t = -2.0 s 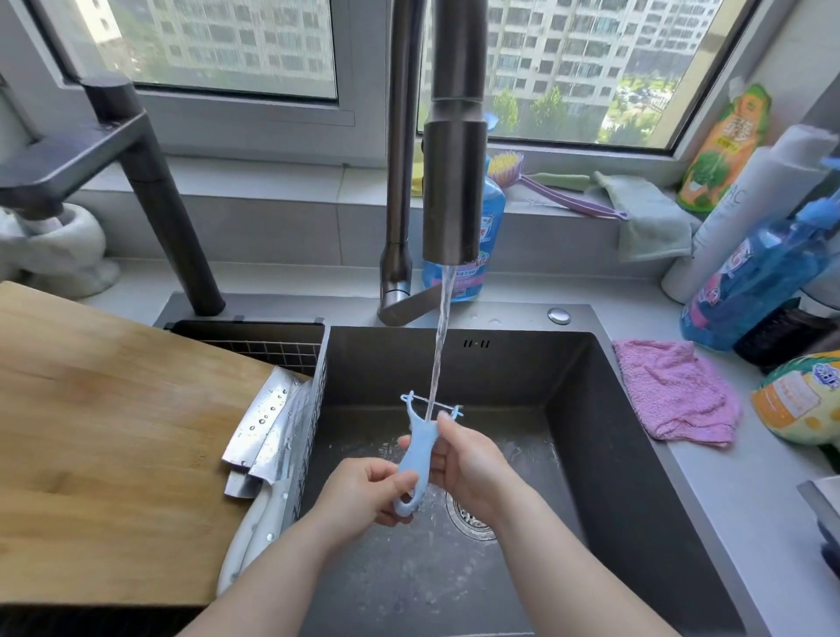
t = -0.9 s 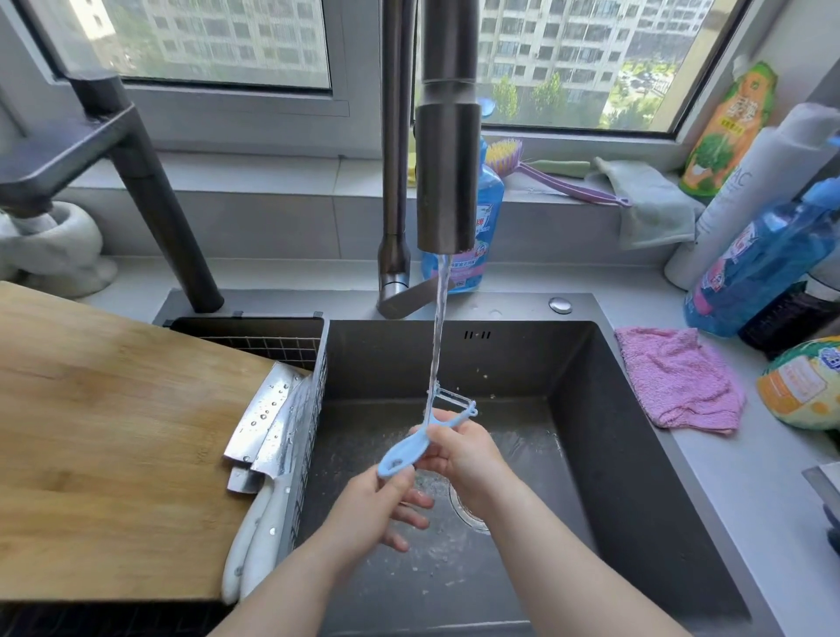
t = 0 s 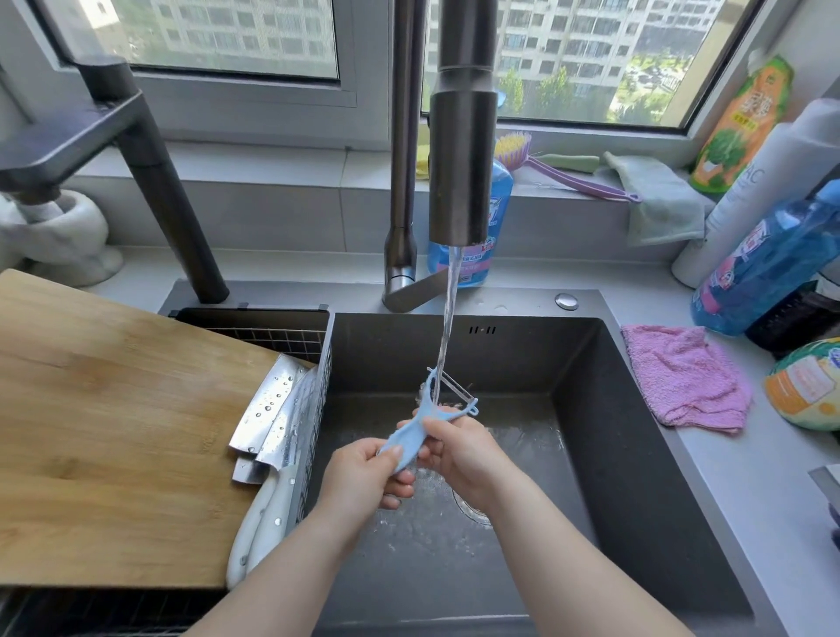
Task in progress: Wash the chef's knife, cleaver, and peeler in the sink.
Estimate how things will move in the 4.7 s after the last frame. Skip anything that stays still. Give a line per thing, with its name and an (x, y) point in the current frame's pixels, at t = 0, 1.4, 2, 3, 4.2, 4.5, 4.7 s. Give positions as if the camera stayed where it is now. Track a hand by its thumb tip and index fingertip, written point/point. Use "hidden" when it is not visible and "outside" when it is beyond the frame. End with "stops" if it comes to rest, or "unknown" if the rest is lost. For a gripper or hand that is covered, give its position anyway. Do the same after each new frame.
light blue peeler: (420, 426) (441, 421) (441, 417) (417, 424) (127, 601) (166, 602) (173, 594)
left hand: (395, 445)/(411, 454) (418, 447)/(419, 453) (416, 446)/(420, 451) (394, 460)/(401, 468) (99, 539)/(126, 528) (137, 554)/(168, 543) (155, 545)/(181, 532)
right hand: (420, 419)/(404, 423) (453, 401)/(446, 411) (422, 410)/(416, 421) (406, 432)/(397, 441) (262, 493)/(264, 456) (266, 489)/(265, 460) (265, 495)/(261, 465)

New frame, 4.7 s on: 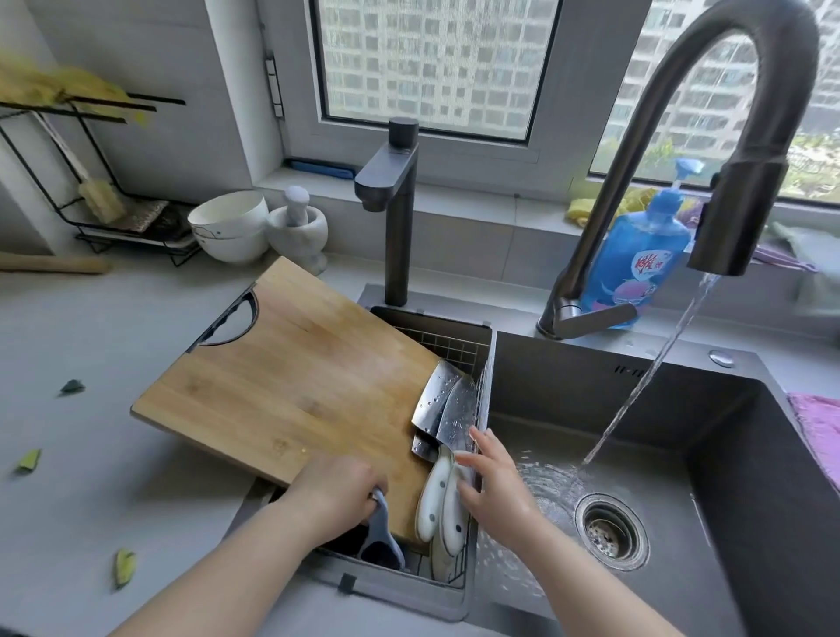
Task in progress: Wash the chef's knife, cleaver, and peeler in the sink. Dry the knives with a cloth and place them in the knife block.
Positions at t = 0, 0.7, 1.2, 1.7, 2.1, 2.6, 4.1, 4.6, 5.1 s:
yellow cloth: (619, 206) (619, 206) (619, 206) (619, 206) (619, 206) (619, 206) (626, 158) (772, 201) (625, 423)
left hand: (379, 481)/(388, 479) (458, 441)/(452, 429) (509, 410)/(498, 374) (498, 442)/(493, 427) (494, 447)/(491, 423) (510, 406)/(496, 377) unknown
right hand: (456, 466)/(447, 442) (579, 469)/(567, 459) (633, 355)/(623, 352) (615, 305)/(604, 314) (613, 303)/(607, 308) (630, 311)/(619, 313) (674, 157)/(664, 157) (804, 182)/(799, 188) (626, 414)/(635, 424)

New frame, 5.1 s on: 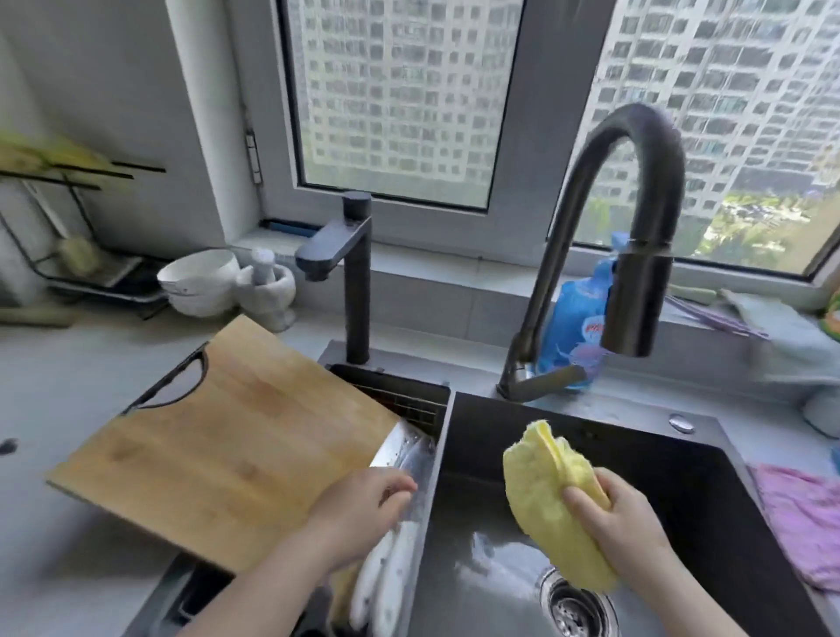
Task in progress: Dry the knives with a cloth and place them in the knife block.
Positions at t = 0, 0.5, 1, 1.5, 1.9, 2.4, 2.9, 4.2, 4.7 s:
yellow cloth: (554, 503) (383, 530) (418, 559) (425, 541) (435, 535) (447, 551) (435, 542) (459, 519) (419, 463)
white-handled chef's knife: (409, 506) (409, 506) (409, 506) (409, 506) (409, 506) (409, 506) (409, 506) (381, 449) (413, 495)
left hand: (408, 476)/(421, 471) (334, 525)/(344, 523) (391, 571)/(376, 530) (386, 606)/(389, 528) (387, 583)/(391, 523) (391, 596)/(388, 515) (417, 569)/(390, 526) (335, 525)/(364, 504) (365, 545)/(370, 515)
right hand: (560, 491)/(566, 505) (431, 519)/(430, 530) (482, 550)/(473, 553) (476, 537)/(470, 540) (467, 528)/(464, 533) (464, 546)/(460, 547) (449, 532)/(445, 533) (491, 516)/(486, 511) (424, 507)/(441, 487)

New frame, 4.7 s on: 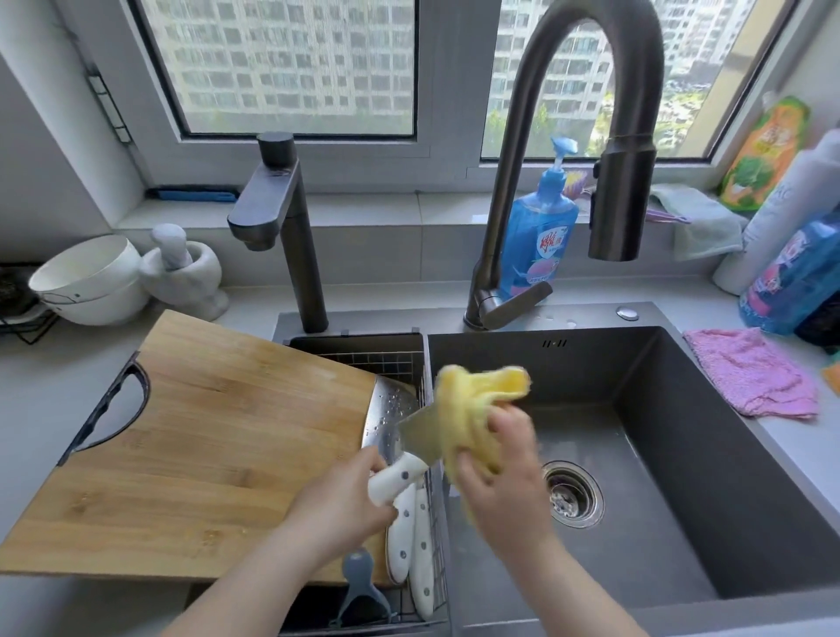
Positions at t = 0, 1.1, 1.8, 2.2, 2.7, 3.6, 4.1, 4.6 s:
yellow cloth: (472, 414) (466, 356) (350, 367) (377, 344) (135, 591) hidden hidden hidden
white-handled chef's knife: (423, 440) (325, 430) (343, 468) (326, 458) (110, 573) hidden hidden hidden
left hand: (398, 501)/(394, 472) (317, 512)/(304, 493) (321, 591)/(358, 538) (342, 560)/(354, 527) (76, 609)/outside unknown
right hand: (455, 451)/(466, 427) (470, 342)/(470, 324) (375, 379)/(357, 350) (387, 335)/(369, 308) outside/(121, 630) unknown

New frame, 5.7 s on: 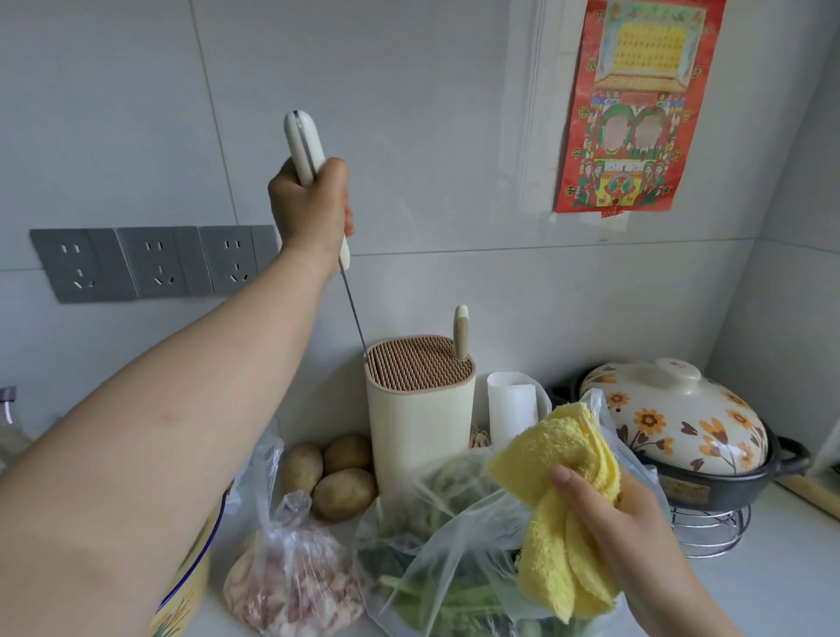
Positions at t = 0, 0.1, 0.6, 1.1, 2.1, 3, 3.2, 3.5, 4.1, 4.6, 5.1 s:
yellow cloth: (564, 506) (562, 505) (559, 509) (582, 523) outside hidden hidden hidden hidden hidden hidden
white-handled chef's knife: (340, 260) (334, 258) (353, 281) (378, 357) (387, 430) hidden hidden hidden hidden hidden hidden
left hand: (340, 177)/(330, 185) (328, 171)/(321, 179) (355, 197)/(341, 205) (391, 284)/(376, 292) (691, 535)/(738, 583) unknown
right hand: (543, 466)/(548, 470) (540, 461)/(546, 467) (540, 467)/(544, 467) (573, 564)/(549, 506) outside unknown

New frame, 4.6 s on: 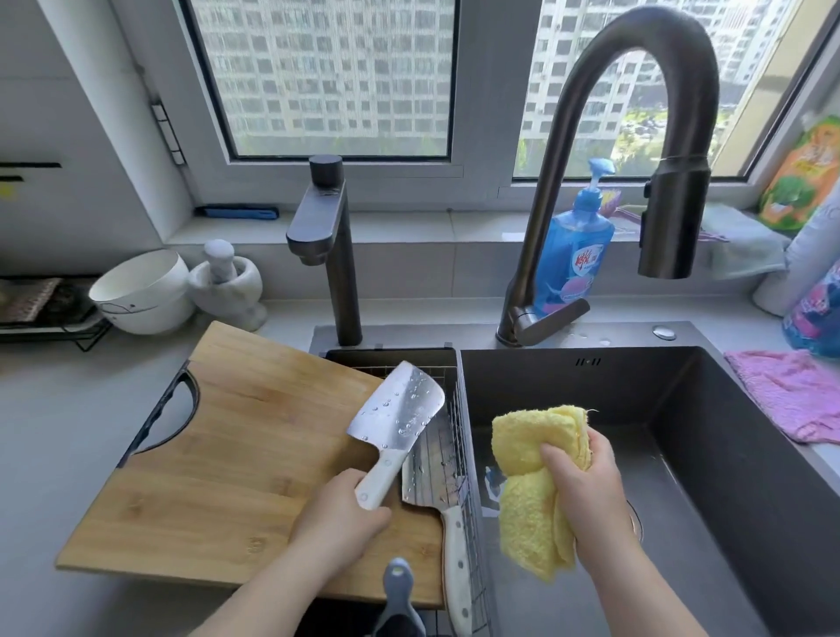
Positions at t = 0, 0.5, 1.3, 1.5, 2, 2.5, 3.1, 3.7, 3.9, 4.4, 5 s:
yellow cloth: (538, 483) (553, 441) (436, 443) (500, 415) (462, 464) (520, 427) (492, 427) (536, 403) (513, 351) (137, 497) outside
small white-handled cleaver: (392, 431) (459, 455) (462, 471) (453, 471) (449, 470) (450, 468) (452, 476) (440, 454) (364, 406) (150, 460) outside
left hand: (393, 503)/(381, 488) (410, 520)/(430, 489) (424, 520)/(425, 510) (425, 519)/(426, 502) (423, 519)/(426, 503) (419, 524)/(427, 502) (422, 527)/(428, 510) (391, 494)/(377, 471) (341, 471)/(337, 459) (121, 588)/(123, 608) outside
right hand: (537, 444)/(555, 416) (538, 414)/(572, 390) (443, 451)/(422, 413) (512, 423)/(496, 388) (478, 516)/(458, 465) (533, 440)/(517, 413) (480, 472)/(469, 434) (537, 393)/(530, 374) (500, 336)/(501, 323) (160, 552)/(98, 517) outside

